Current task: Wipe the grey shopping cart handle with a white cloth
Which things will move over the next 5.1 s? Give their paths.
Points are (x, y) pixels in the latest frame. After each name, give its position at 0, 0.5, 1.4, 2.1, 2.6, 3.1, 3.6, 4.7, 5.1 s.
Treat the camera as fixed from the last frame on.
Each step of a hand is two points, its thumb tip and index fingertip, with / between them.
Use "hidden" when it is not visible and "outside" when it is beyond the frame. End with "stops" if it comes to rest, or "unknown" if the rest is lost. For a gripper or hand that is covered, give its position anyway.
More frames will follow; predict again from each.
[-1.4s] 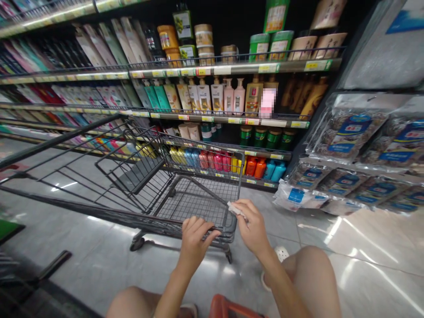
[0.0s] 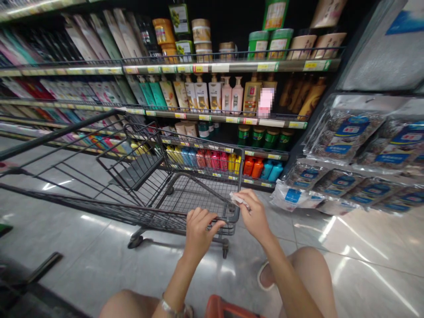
grey wire shopping cart: (149, 178) (152, 177) (156, 171) (149, 175) (149, 177) (152, 176) (151, 177) (142, 186) (150, 182)
white cloth: (238, 200) (242, 210) (235, 200) (234, 200) (226, 230) (226, 213) (236, 180) (231, 217) (230, 249)
left hand: (224, 221)/(218, 220) (228, 213)/(222, 211) (214, 211)/(217, 216) (213, 212)/(215, 218) (207, 223)/(209, 232) (199, 233)/(202, 243) (198, 234)/(202, 242) (209, 249)/(202, 243) (214, 240)/(207, 237)
right hand: (242, 203)/(231, 196) (238, 212)/(237, 202) (236, 202)/(229, 198) (236, 203)/(228, 199) (232, 233)/(218, 227) (230, 215)/(221, 212) (236, 180)/(231, 179) (231, 219)/(224, 216) (231, 247)/(226, 241)

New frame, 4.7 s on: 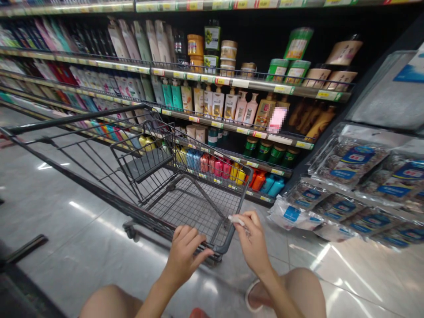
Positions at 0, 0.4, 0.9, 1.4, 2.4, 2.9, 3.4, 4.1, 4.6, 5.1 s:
grey wire shopping cart: (159, 178) (167, 176) (178, 171) (179, 167) (164, 163) (156, 163) (155, 164) (157, 168) (161, 170) (164, 169)
white cloth: (237, 222) (233, 253) (246, 213) (245, 201) (243, 194) (228, 187) (206, 190) (239, 203) (239, 217) (244, 193)
left hand: (213, 250)/(206, 244) (218, 242)/(211, 239) (224, 228)/(217, 225) (230, 209)/(221, 209) (199, 191)/(201, 185) (200, 185)/(200, 185) (199, 187)/(199, 188) (205, 202)/(204, 198) (208, 220)/(216, 206) (218, 219)/(216, 202)
right hand: (237, 224)/(231, 220) (235, 252)/(230, 246) (246, 213)/(242, 211) (245, 204)/(243, 192) (239, 193)/(243, 187) (229, 190)/(227, 179) (214, 195)/(203, 187) (241, 206)/(236, 198) (245, 226)/(234, 214) (249, 195)/(240, 191)

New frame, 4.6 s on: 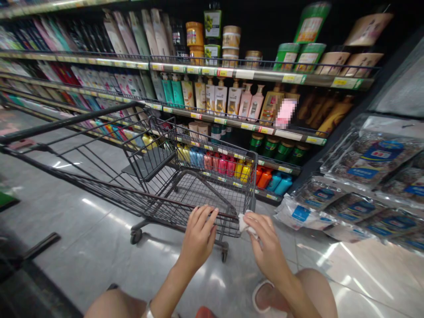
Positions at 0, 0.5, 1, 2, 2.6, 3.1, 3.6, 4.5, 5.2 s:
grey wire shopping cart: (160, 172) (164, 171) (163, 170) (170, 170) (171, 171) (165, 173) (163, 179) (162, 179) (163, 175)
white cloth: (246, 223) (251, 195) (257, 194) (247, 210) (233, 186) (222, 189) (186, 234) (235, 184) (235, 185)
left hand: (213, 225)/(221, 210) (223, 223)/(221, 206) (224, 211)/(222, 200) (206, 232)/(213, 227) (162, 224)/(168, 233) (155, 225)/(163, 230) (179, 245)/(182, 244) (181, 248)/(180, 252) (191, 244)/(185, 255)
right hand: (253, 233)/(241, 220) (256, 197)/(247, 193) (254, 197)/(254, 191) (255, 217)/(242, 213) (241, 189)/(231, 188) (228, 192)/(219, 191) (198, 239)/(181, 236) (243, 189)/(232, 182) (242, 190)/(233, 182)

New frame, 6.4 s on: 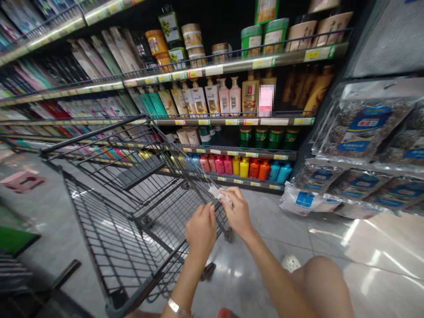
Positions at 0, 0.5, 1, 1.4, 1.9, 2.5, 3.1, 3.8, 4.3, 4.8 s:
white cloth: (219, 194) (199, 178) (217, 182) (228, 200) (227, 205) (228, 199) (222, 208) (231, 199) (220, 217) (221, 226)
right hand: (224, 200)/(217, 193) (204, 178)/(199, 177) (222, 188)/(219, 186) (222, 208)/(221, 204) (227, 201)/(228, 194) (230, 195)/(225, 188) (223, 212)/(224, 199) (229, 199)/(228, 191) (217, 218)/(218, 210) (218, 228)/(220, 218)

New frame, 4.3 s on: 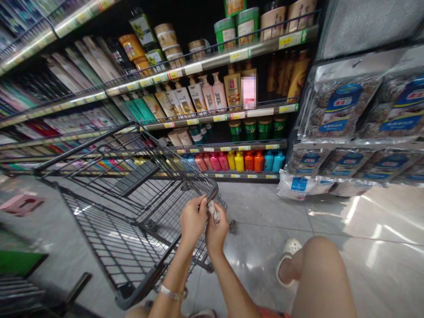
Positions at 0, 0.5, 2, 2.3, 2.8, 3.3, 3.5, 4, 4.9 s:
white cloth: (213, 211) (215, 219) (192, 171) (205, 181) (218, 191) (217, 201) (216, 198) (187, 233) (191, 242)
left hand: (204, 200)/(207, 197) (203, 201)/(207, 199) (202, 214)/(204, 209) (204, 210)/(206, 206) (207, 206)/(208, 202) (198, 218)/(197, 209) (178, 241)/(179, 239) (176, 248)/(184, 257) (185, 252)/(196, 249)
right hand: (211, 213)/(212, 204) (212, 221)/(213, 212) (196, 174)/(184, 176) (211, 182)/(197, 182) (226, 195)/(210, 191) (222, 206)/(212, 194) (219, 203)/(214, 189) (197, 240)/(180, 229) (199, 246)/(186, 238)

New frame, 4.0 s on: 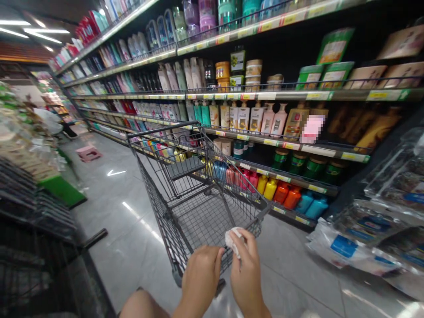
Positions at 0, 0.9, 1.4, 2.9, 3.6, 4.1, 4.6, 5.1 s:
grey wire shopping cart: (195, 194) (193, 199) (190, 196) (197, 187) (201, 186) (206, 182) stops
white cloth: (233, 239) (234, 251) (259, 223) (249, 227) (256, 225) (229, 262) (251, 230) (270, 208)
left hand: (219, 249)/(221, 262) (222, 258)/(230, 260) (217, 266)/(214, 267) (219, 257)/(221, 265) (219, 254)/(220, 263) (222, 251)/(222, 259) (230, 240)/(223, 253) (231, 240)/(223, 254)
right hand: (239, 252)/(229, 233) (240, 259)/(230, 244) (263, 229)/(255, 216) (255, 238)/(244, 222) (254, 230)/(254, 223) (229, 264)/(228, 257) (251, 234)/(250, 226) (270, 212)/(268, 204)

